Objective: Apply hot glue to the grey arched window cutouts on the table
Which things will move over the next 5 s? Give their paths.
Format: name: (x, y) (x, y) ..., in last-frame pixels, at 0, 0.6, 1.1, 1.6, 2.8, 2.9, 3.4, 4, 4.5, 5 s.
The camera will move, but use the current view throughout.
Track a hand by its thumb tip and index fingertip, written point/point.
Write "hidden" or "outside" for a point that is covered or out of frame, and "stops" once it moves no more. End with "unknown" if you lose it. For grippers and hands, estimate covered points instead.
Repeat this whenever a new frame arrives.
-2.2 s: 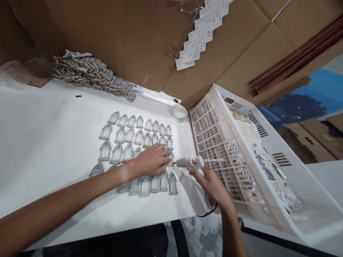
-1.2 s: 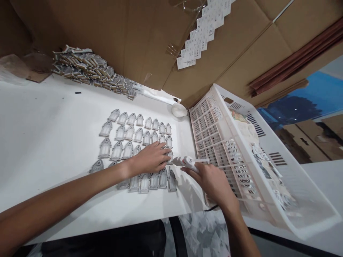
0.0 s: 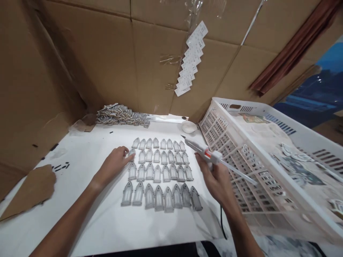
white hot glue gun: (206, 153) (162, 157) (162, 158) (162, 159) (159, 161) (158, 161) (158, 161) (158, 162) (158, 163) (157, 165)
grey arched window cutout: (131, 153) (140, 150) (143, 153) stops
left hand: (134, 153)/(129, 153) (140, 153)/(136, 151) (144, 156)/(141, 150) (144, 155)/(141, 150) (140, 152)/(135, 151) stops
right hand: (198, 159)/(197, 162) (160, 163)/(162, 167) (160, 164)/(161, 166) (160, 164)/(161, 168) (156, 168)/(164, 179) (156, 168)/(164, 179) (156, 168)/(165, 180) (157, 168)/(165, 179) (157, 168)/(165, 181) (156, 171)/(158, 173)

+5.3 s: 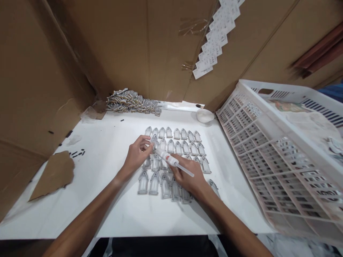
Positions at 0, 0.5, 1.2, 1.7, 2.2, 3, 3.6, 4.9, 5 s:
white hot glue gun: (168, 158) (173, 154) (174, 152) (173, 149) (173, 152) stops
grey arched window cutout: (154, 143) (144, 140) (143, 145) hidden hidden hidden hidden hidden hidden
grey arched window cutout: hidden (156, 146) (156, 146) (155, 144) (152, 137) (152, 136) (154, 140) (159, 142) (159, 141)
left hand: (154, 144)/(151, 141) (146, 141)/(142, 139) (141, 140)/(142, 142) (157, 145)/(153, 142) (154, 138)/(150, 135) (156, 138)/(149, 134) (157, 141)/(154, 137) (164, 148)/(158, 140) (164, 148)/(157, 140)
right hand: (172, 164)/(170, 160) (179, 162)/(175, 151) (179, 160)/(176, 155) (176, 157)/(177, 154) (177, 159)/(176, 158) (177, 158)/(176, 157) (177, 156)/(178, 157) (177, 158)/(177, 160) (177, 158)/(177, 160)

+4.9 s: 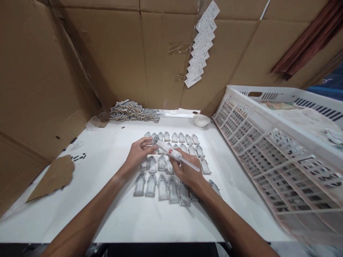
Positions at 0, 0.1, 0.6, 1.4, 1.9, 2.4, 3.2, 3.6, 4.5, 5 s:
white hot glue gun: (171, 151) (171, 151) (171, 151) (173, 150) (174, 149) (167, 152) (174, 149) (175, 148) (175, 145) (173, 150)
grey arched window cutout: (155, 141) (155, 141) (155, 141) (155, 141) (156, 141) (153, 140) (149, 149) (150, 149) hidden hidden
grey arched window cutout: (161, 151) (161, 151) (161, 151) (161, 151) (161, 151) (161, 151) (161, 151) (161, 151) (153, 139) (154, 143)
left hand: (159, 147)/(154, 141) (159, 147)/(154, 141) (159, 146)/(153, 141) (159, 145)/(154, 141) (158, 145)/(154, 141) (155, 143)/(152, 139) (151, 148)/(148, 145) (150, 148)/(149, 146) (157, 143)/(152, 142) (159, 146)/(154, 145)
right hand: (173, 157)/(173, 160) (173, 157)/(173, 160) (173, 156)/(174, 159) (172, 155)/(173, 159) (172, 155)/(172, 155) (173, 159)/(169, 152) (173, 153)/(175, 156) (175, 152)/(175, 152) (175, 150)/(176, 152) (171, 154)/(172, 157)

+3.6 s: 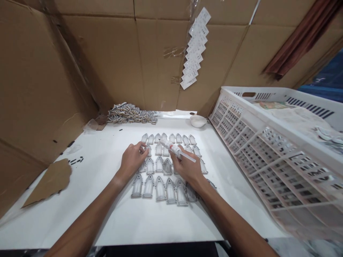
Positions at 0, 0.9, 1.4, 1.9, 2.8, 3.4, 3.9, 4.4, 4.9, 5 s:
grey arched window cutout: (159, 149) (152, 140) (152, 145) (152, 144) (151, 145) (148, 146) stops
left hand: (148, 149)/(147, 147) (154, 144)/(149, 143) (157, 147)/(151, 146) (156, 148)/(153, 147) (153, 149)/(151, 146) (150, 145)/(148, 145) stops
right hand: (172, 152)/(173, 153) (172, 150)/(173, 152) (169, 154)/(169, 157) (169, 153)/(177, 166) (169, 155)/(171, 159) (170, 155)/(171, 156) (169, 155)/(170, 156) (170, 154)/(172, 157) (167, 157)/(169, 159) (167, 158)/(170, 160)

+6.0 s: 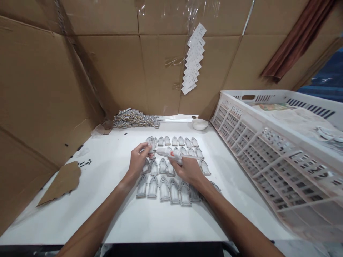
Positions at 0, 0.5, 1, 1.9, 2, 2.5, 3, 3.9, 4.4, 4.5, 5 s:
white hot glue gun: (171, 153) (166, 159) (173, 149) (179, 142) (180, 142) (178, 145) (177, 147) (176, 149) (174, 150) stops
grey arched window cutout: hidden hidden hidden (168, 148) (169, 147) (159, 145) (159, 147) (158, 145) (151, 143) (151, 144) (153, 146)
left hand: (153, 146)/(151, 145) (153, 148)/(151, 146) (151, 146)/(149, 143) (170, 150)/(167, 147) (170, 147)/(168, 145) (163, 144)/(156, 141) (161, 146)/(156, 142) (160, 147)/(156, 142) (154, 142)/(149, 141) (154, 143)/(149, 141) (156, 145)/(152, 142)
right hand: (170, 159)/(175, 166) (170, 165)/(169, 162) (178, 155)/(177, 149) (181, 147)/(180, 146) (181, 147)/(181, 145) (177, 147)/(178, 152) (177, 151)/(179, 158) (177, 152)/(177, 152) (176, 155)/(177, 154) (176, 155)/(176, 154) (174, 156)/(174, 156)

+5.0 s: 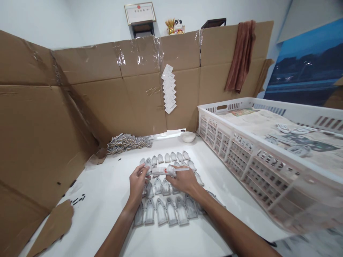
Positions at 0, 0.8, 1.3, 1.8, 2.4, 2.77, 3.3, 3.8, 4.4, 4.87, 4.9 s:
white hot glue gun: (166, 171) (166, 171) (165, 171) (165, 171) (167, 171) (182, 151) (183, 157) (184, 155) (179, 163) (179, 169) (179, 170)
grey arched window cutout: (147, 168) (148, 168) (148, 169) (148, 169) (146, 168) (146, 167) (161, 168) hidden hidden hidden hidden
grey arched window cutout: hidden hidden hidden hidden hidden (171, 170) (171, 170) (171, 170) (158, 163) (160, 166) (160, 167)
left hand: (149, 166)/(146, 164) (149, 166)/(146, 164) (149, 166)/(146, 164) (149, 166)/(146, 164) (148, 166)/(145, 164) (151, 168)/(148, 165) (161, 168)/(162, 163) (174, 169)/(168, 166) (160, 162)/(157, 160) (161, 169)/(159, 162) (161, 169)/(159, 162)
right hand: (168, 175)/(169, 174) (168, 175)/(171, 177) (169, 175)/(172, 177) (168, 176)/(169, 173) (170, 175)/(169, 170) (184, 153)/(184, 154) (186, 161)/(185, 157) (186, 157)/(187, 157) (182, 165)/(182, 164) (180, 169)/(180, 169) (180, 169)/(180, 169)

